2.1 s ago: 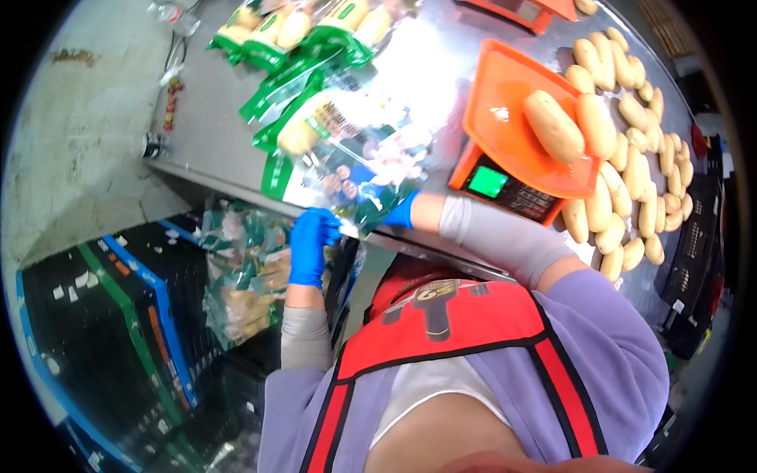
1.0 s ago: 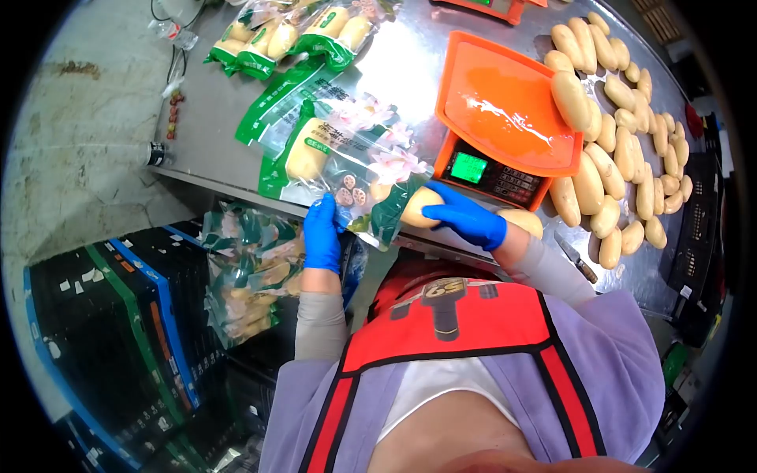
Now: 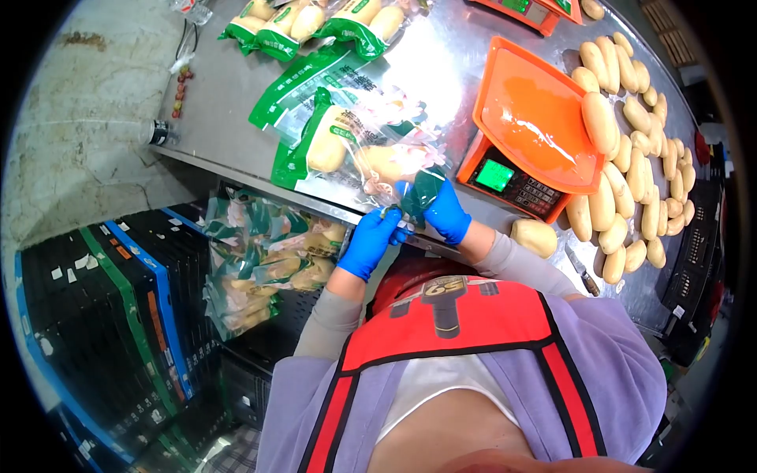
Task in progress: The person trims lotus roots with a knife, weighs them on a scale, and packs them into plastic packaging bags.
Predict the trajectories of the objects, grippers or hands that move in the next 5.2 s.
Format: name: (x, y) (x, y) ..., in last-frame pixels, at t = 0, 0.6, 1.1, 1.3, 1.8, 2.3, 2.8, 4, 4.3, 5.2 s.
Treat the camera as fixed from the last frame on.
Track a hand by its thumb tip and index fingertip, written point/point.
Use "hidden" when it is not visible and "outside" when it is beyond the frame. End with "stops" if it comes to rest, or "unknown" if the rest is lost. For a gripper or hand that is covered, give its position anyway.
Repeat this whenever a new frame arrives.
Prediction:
green and clear printed plastic bag: (358, 157) (359, 161) (336, 132) (330, 87) (595, 98) (588, 161) (579, 151) outside outside outside
short peeled lotus root: (330, 141) (323, 142) (299, 135) (354, 112) (537, 72) (565, 131) (562, 130) hidden hidden hidden
oblong peeled lotus root: (388, 163) (360, 159) (332, 128) (398, 106) (584, 82) (585, 156) (582, 150) hidden hidden hidden
small oval peeled lotus root: (598, 122) (598, 122) (598, 122) (605, 99) (599, 181) (588, 246) (570, 244) (555, 245) stops
long peeled lotus root: hidden hidden hidden (639, 176) (639, 176) (639, 176) (639, 176) (639, 176) (639, 176) (665, 193)
left hand: (395, 209)/(402, 217) (392, 209)/(401, 223) (308, 162)/(321, 162) (258, 111)/(278, 90) (594, 116)/(596, 115) (606, 254)/(604, 253) (578, 182)/(598, 163) outside outside (405, 179)/(383, 139)
right hand: (403, 185)/(397, 178) (385, 191)/(373, 171) (408, 168)/(401, 141) (576, 117)/(604, 96) (607, 202)/(627, 181) (596, 261)/(611, 242) (576, 261)/(593, 237) (556, 251)/(582, 242) (608, 235)/(623, 228) (667, 206)/(661, 182)

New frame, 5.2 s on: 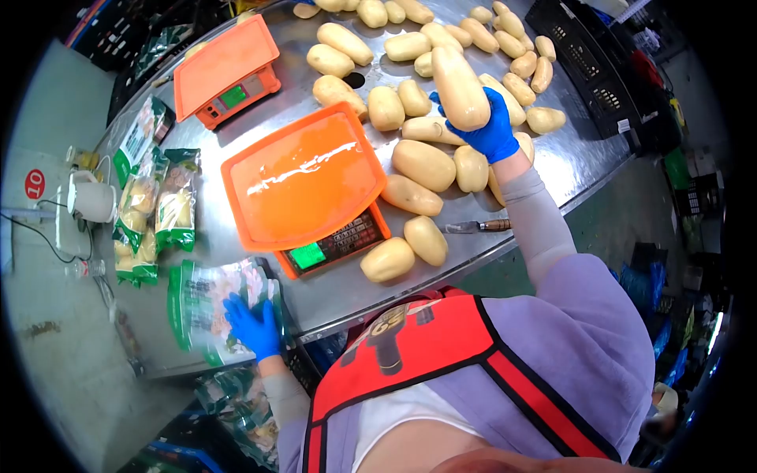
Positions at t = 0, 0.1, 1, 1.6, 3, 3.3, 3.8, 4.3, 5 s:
stout peeled lotus root: (388, 259) (388, 259) (388, 259) (388, 259) (323, 138) (322, 146) stops
long peeled lotus root: (459, 88) (449, 91) (309, 182) (309, 182) (309, 182) (309, 182) (305, 195) (266, 315) (280, 295)
left hand: (266, 305)/(232, 295) (266, 305)/(231, 295) (282, 309)/(254, 300) (291, 319)/(260, 310) (276, 325)/(261, 318) (261, 345)/(247, 336) (283, 329)/(254, 317) (265, 326)/(267, 300) (243, 320)/(233, 315)
right hand: (476, 95)/(448, 84) (458, 102)/(432, 91) (488, 129)/(503, 100) (432, 247)/(432, 220) (330, 127)/(341, 96) (359, 190)/(364, 153) (320, 221)/(326, 169) (298, 333)/(274, 304) (298, 296)/(292, 299)

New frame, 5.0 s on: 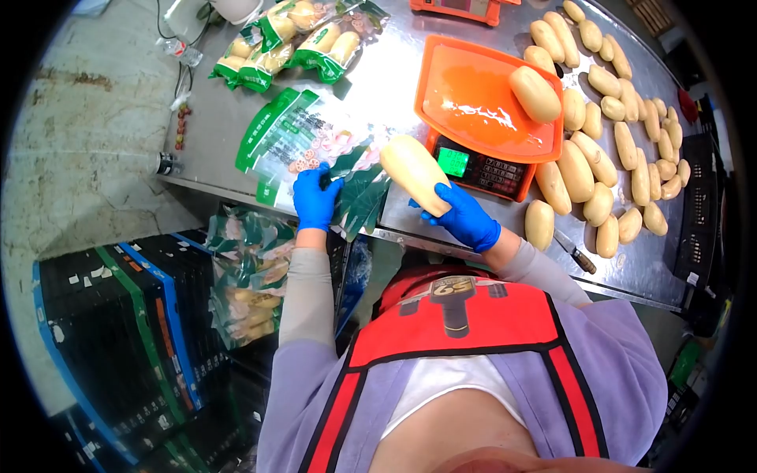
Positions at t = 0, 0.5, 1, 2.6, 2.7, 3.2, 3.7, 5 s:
stout peeled lotus root: (535, 95) (535, 95) (535, 95) (535, 95) (535, 95) (535, 95) (508, 146) (361, 182)
long peeled lotus root: (415, 175) (381, 171) (383, 152) (335, 144) stops
green and clear printed plastic bag: (310, 154) (312, 153) (306, 170) (336, 172) (337, 169) (341, 170) (338, 167) (330, 171)
left hand: (336, 177)/(327, 167) (337, 162)/(335, 158) (342, 165)/(338, 164) (335, 185)/(344, 185) (333, 183)/(344, 183) (328, 180)/(343, 181) (328, 186)/(346, 187) (365, 210)/(372, 208)
right hand: (438, 187)/(419, 187) (405, 191)/(393, 172) (389, 188)/(394, 144) (355, 157)/(339, 157) (357, 152)/(340, 157) (478, 169)/(479, 146) (525, 160)/(521, 138) (381, 198)/(375, 190)

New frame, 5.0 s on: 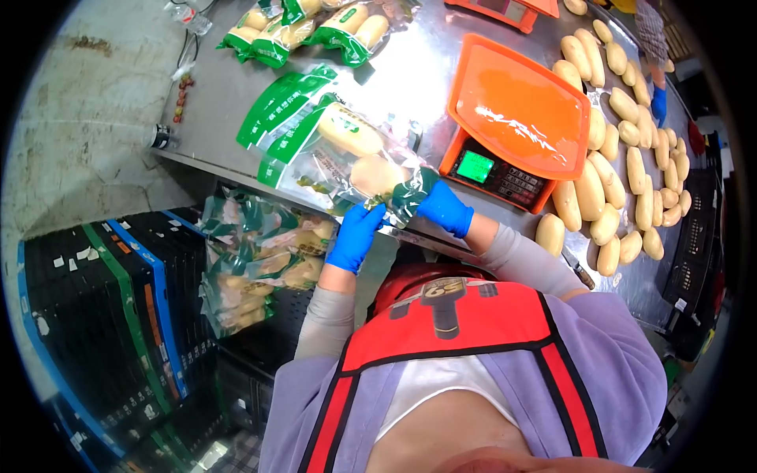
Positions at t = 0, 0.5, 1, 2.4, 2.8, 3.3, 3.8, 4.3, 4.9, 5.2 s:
stout peeled lotus root: (381, 176) (339, 174) (319, 173) (262, 331) hidden hidden hidden hidden hidden hidden
long peeled lotus root: (350, 130) (331, 135) (321, 136) (258, 310) hidden hidden hidden hidden hidden hidden
green and clear printed plastic bag: (345, 160) (339, 153) (333, 158) (244, 316) (233, 301) hidden hidden hidden hidden hidden
large speckled peeled lotus root: (567, 76) (567, 76) (567, 76) (567, 76) (567, 76) (567, 76) (567, 76) (567, 76) (577, 77) (641, 122)
left hand: (382, 206)/(388, 204) (378, 211)/(385, 207) (377, 211)/(384, 212) (239, 335)/(238, 331) (249, 302)/(250, 299) (232, 288)/(224, 292) (320, 167)/(314, 152) (386, 172)/(373, 158) stops
right hand: (402, 195)/(396, 186) (369, 194)/(363, 177) (344, 187)/(331, 166) (367, 220)/(358, 209) (357, 220)/(349, 211) (383, 230)/(376, 215) (606, 200)/(604, 189) (601, 122)/(598, 118) (580, 74)/(586, 77) (659, 130)/(636, 100)

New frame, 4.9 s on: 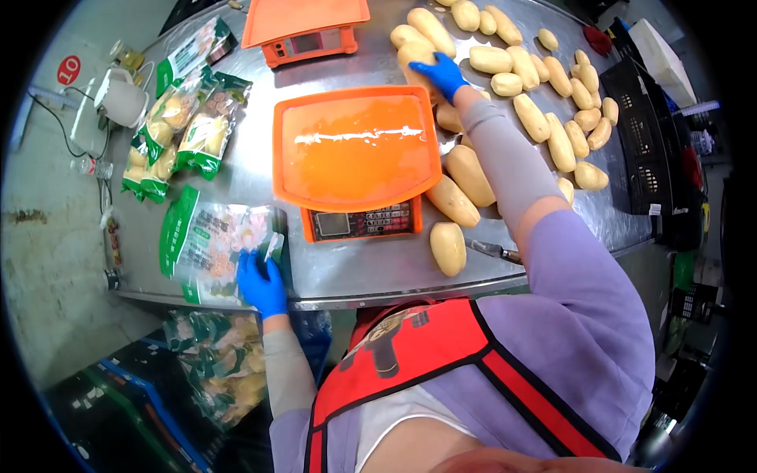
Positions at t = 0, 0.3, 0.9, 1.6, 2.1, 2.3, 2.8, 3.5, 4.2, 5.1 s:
large speckled peeled lotus root: (418, 65) (496, 71) (448, 112) (367, 138) stops
tapered peeled lotus root: (453, 201) (453, 201) (453, 201) (453, 201) (453, 201) (453, 201) (453, 201) (448, 199) (386, 186) (372, 146)
slender peeled lotus root: (531, 118) (531, 118) (531, 118) (531, 118) (531, 118) (530, 116) (538, 119) (532, 148) stops
left hand: (268, 262)/(254, 253) (268, 261)/(254, 253) (268, 261)/(254, 253) (268, 261)/(253, 254) (266, 258)/(251, 249) (266, 258)/(248, 246) (313, 246)/(300, 225) (281, 272)/(263, 263) stops
right hand: (415, 63)/(430, 58) (520, 66)/(478, 51) (462, 107)/(437, 88) (471, 130)/(483, 109) (543, 157)/(556, 146) (534, 133)/(549, 114) (534, 135)/(554, 120) (468, 222)/(458, 197) (405, 222)/(411, 184) (443, 185)/(454, 168)

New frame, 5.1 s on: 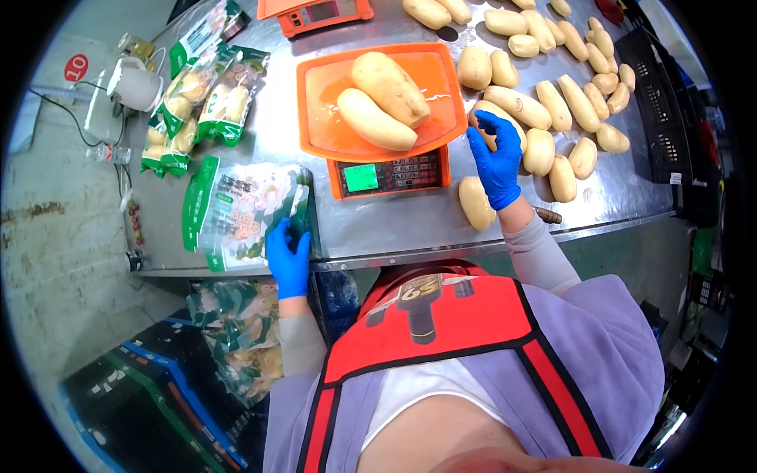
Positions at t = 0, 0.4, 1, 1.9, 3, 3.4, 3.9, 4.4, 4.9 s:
large speckled peeled lotus root: (390, 88) (390, 88) (379, 133) (319, 208) (303, 202) (296, 230) (311, 222) (289, 233) (264, 201)
left hand: (307, 236)/(288, 223) (294, 238)/(274, 228) (333, 197)/(307, 162) (307, 208)/(288, 184) (279, 234)/(279, 235) (280, 235)/(277, 233) (264, 228)/(261, 227) (259, 226)/(257, 224) (299, 224)/(296, 221)
right hand: (469, 132)/(479, 116) (423, 119)/(441, 83) (405, 171)/(391, 133) (352, 242)/(332, 206) (335, 198)/(313, 215) (317, 243)/(316, 232) (327, 236)/(328, 228) (310, 250)/(300, 209) (303, 227)/(296, 221)

